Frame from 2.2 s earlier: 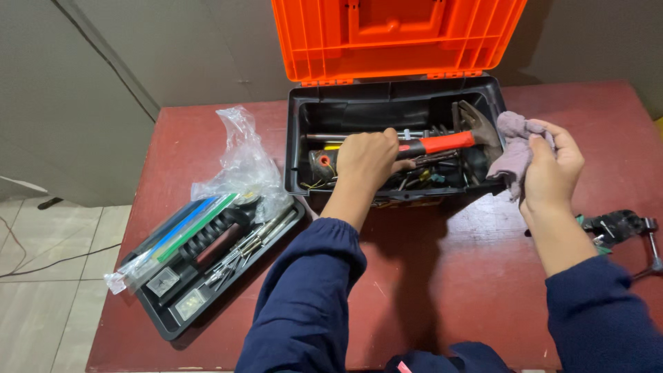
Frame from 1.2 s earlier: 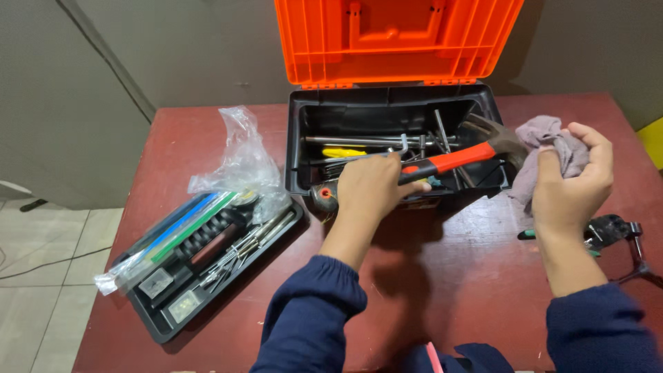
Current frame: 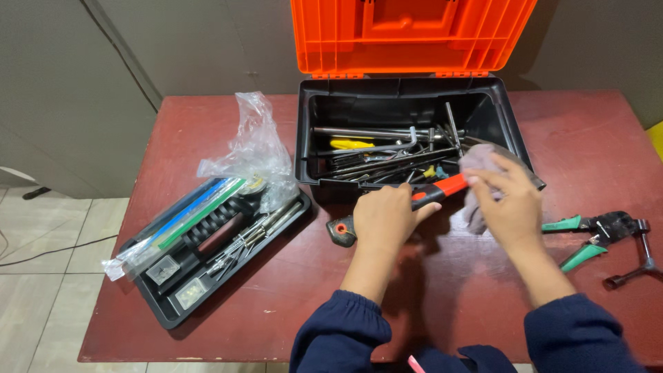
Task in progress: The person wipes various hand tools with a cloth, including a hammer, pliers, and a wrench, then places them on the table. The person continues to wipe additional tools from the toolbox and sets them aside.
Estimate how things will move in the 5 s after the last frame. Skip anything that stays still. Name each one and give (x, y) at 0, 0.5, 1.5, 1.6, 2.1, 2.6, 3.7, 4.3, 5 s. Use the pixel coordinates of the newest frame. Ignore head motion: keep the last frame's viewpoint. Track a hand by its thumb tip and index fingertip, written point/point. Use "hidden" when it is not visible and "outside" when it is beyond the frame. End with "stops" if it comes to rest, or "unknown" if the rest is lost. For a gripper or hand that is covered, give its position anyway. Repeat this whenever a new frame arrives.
pale purple cloth: (478, 178) (473, 173) (461, 177) (477, 182) (464, 184) (467, 181) (477, 175) (491, 172) (414, 198)
left hand: (440, 208)/(403, 203) (438, 205)/(403, 200) (439, 204)/(404, 205) (440, 205)/(404, 205) (440, 206)/(407, 206) (442, 207)/(406, 207) (445, 207)/(408, 205) (419, 206)/(404, 205) (378, 226)/(370, 216)
right hand: (472, 182)/(469, 170) (482, 183)/(472, 161) (473, 191)/(460, 170) (486, 183)/(475, 162) (476, 196)/(460, 171) (478, 192)/(466, 169) (486, 192)/(473, 169) (495, 188)/(486, 163) (422, 217)/(410, 192)

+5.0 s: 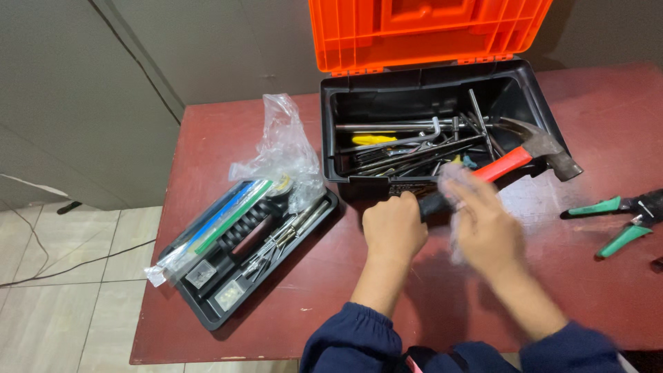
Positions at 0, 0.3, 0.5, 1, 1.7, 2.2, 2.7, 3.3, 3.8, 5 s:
claw hammer with orange and black handle: (480, 177) (471, 189) (480, 181) (474, 183) (475, 182) (480, 184) (500, 184) (493, 179) (489, 180) (553, 206)
pale purple cloth: (454, 192) (485, 184) (521, 167) (491, 189) (511, 170) (436, 207) (528, 178) (489, 185) (506, 165) (607, 218)
left hand: (415, 221)/(407, 211) (411, 221)/(405, 210) (416, 222)/(403, 209) (403, 221)/(403, 212) (407, 219)/(401, 214) (410, 237)/(402, 226) (464, 246)/(455, 257) (451, 228)/(464, 244) (462, 250)/(435, 237) (514, 284)/(507, 273)
right hand: (463, 210)/(448, 185) (495, 199)/(481, 175) (527, 181)/(518, 154) (502, 197)/(485, 170) (517, 183)/(503, 152) (453, 236)/(434, 206) (531, 186)/(524, 158) (503, 200)/(482, 175) (514, 179)/(501, 153) (618, 216)/(620, 195)

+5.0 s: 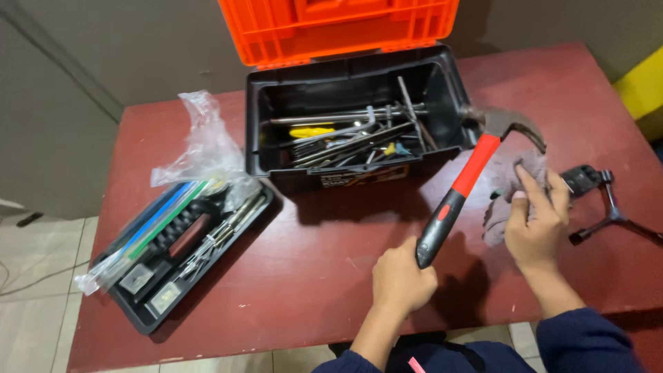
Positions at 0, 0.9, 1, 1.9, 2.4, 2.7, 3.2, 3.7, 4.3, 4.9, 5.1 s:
claw hammer with orange and black handle: (460, 189) (544, 162) (546, 153) (550, 147) (542, 150) (548, 151) stops
pale purple cloth: (510, 197) (630, 224) (629, 225) (626, 222) (624, 223) (625, 223) (646, 239) (462, 109) (409, 131) stops
left hand: (422, 267)/(419, 257) (509, 210)/(498, 204) (509, 199)/(500, 193) (525, 169)/(497, 158) (501, 175)/(499, 152) (507, 173)/(513, 146) (516, 176)/(530, 135) (348, 138)/(346, 133) (338, 148)/(341, 145) stops
right hand: (519, 195)/(519, 174) (640, 228)/(649, 210) (639, 229)/(646, 212) (639, 226)/(641, 210) (640, 225)/(640, 210) (642, 225)/(642, 210) outside (473, 118)/(469, 104) (422, 130)/(412, 129) (419, 127)/(407, 128) (419, 128)/(406, 129)

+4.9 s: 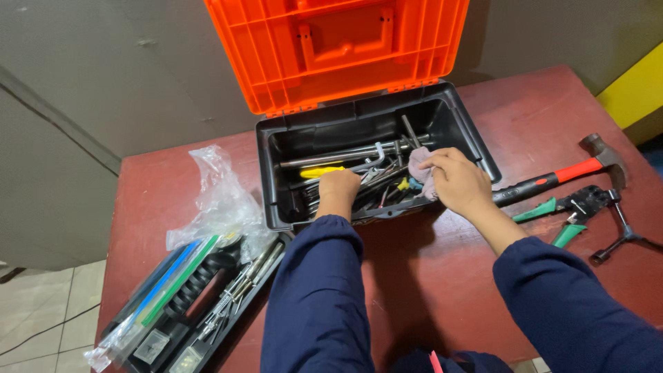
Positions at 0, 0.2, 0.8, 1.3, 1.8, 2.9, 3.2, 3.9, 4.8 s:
pale purple cloth: (422, 170) (422, 171) (420, 161) (466, 149) (411, 211) (443, 204) (440, 210) (438, 227) (470, 194)
metal T-handle socket wrench: (377, 178) (382, 172) (368, 149) (382, 181) (393, 225) (426, 219) (441, 217) (449, 218) (450, 220)
left hand: (346, 186)/(350, 186) (346, 185)/(347, 186) (348, 141)/(330, 157) (376, 184)/(347, 192) (387, 230)/(362, 236) (403, 235)/(390, 257) (416, 235)/(405, 258) (423, 241)/(416, 258) (424, 244)/(417, 266)
right hand: (437, 168)/(423, 168) (437, 169)/(423, 169) (435, 166)/(421, 160) (476, 150)/(487, 127) (425, 209)/(415, 192) (458, 211)/(452, 171) (457, 217)/(442, 184) (452, 232)/(434, 209) (479, 198)/(468, 171)

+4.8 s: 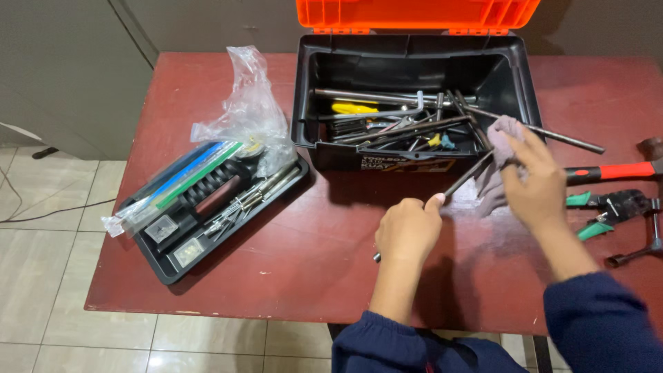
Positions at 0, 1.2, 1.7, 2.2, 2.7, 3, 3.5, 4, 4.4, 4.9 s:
pale purple cloth: (500, 155) (495, 160) (471, 178) (499, 155) (498, 157) (480, 168) (454, 190) (487, 158) (444, 204) (480, 158)
metal T-handle socket wrench: (473, 170) (471, 169) (462, 175) (459, 180) (469, 178) (468, 178) (471, 169) (472, 176) (470, 173) (464, 180)
left hand: (439, 194)/(424, 218) (439, 194)/(426, 217) (433, 198)/(422, 218) (390, 218)/(393, 242) (414, 222)/(426, 241) (419, 220)/(427, 237) (420, 215)/(424, 236) (421, 217)/(424, 237) (421, 216)/(426, 236) (429, 224)/(431, 242)
right hand: (509, 162)/(505, 131) (500, 151)/(492, 130) (476, 164)/(463, 157) (504, 143)/(502, 131) (505, 142)/(503, 131) (482, 159)/(476, 145) (465, 189)/(449, 175) (494, 156)/(484, 146) (456, 204)/(440, 188) (481, 144)/(481, 133)

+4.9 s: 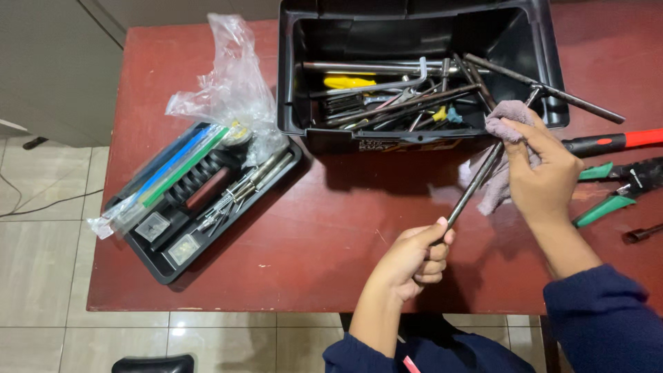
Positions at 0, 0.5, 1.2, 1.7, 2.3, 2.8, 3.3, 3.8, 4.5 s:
pale purple cloth: (502, 147) (483, 183) (502, 140) (460, 179) (449, 191) (521, 138) (575, 139) (557, 135) (526, 131)
metal T-handle socket wrench: (483, 171) (481, 177) (478, 167) (469, 172) (461, 183) (480, 171) (543, 180) (528, 171) (495, 165)
left hand: (442, 220)/(444, 241) (442, 221)/(447, 242) (439, 213)/(443, 233) (432, 211)/(435, 232) (417, 218)/(421, 235) (432, 218)/(432, 242) (491, 240)/(478, 249) (473, 222)/(472, 245) (460, 220)/(455, 227)
right hand: (504, 131)/(505, 118) (483, 165)/(477, 151) (504, 125)/(497, 114) (466, 174)/(459, 155) (470, 197)/(447, 176) (535, 127)/(526, 112) (610, 111)/(632, 85) (577, 111)/(576, 100) (545, 125)/(557, 100)

